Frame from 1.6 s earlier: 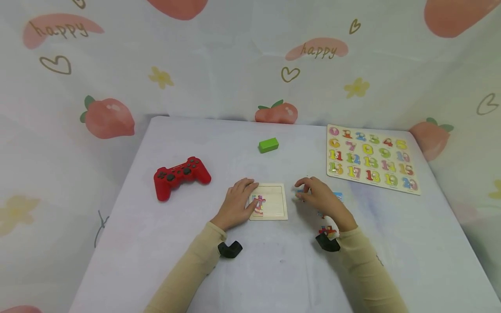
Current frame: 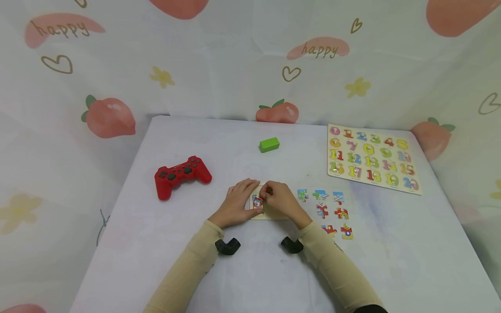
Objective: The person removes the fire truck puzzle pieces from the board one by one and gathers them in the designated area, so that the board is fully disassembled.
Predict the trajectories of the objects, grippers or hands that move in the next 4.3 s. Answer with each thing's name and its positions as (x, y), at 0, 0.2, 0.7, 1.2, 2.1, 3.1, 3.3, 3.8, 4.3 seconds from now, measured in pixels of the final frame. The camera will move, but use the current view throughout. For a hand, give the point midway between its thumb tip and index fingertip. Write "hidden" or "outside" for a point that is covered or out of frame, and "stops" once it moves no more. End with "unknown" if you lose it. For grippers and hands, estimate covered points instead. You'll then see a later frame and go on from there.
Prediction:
red and blue truck window puzzle piece: (258, 201) (257, 200) (271, 198) (306, 210) stops
red and yellow truck corner puzzle piece: (258, 209) (258, 209) (258, 209) (258, 209) (258, 209) (257, 210) (258, 209) (278, 205) (310, 228)
right hand: (261, 196) (262, 196) (275, 194) (309, 206) (309, 195) (259, 210) (260, 207) (280, 203) (313, 225)

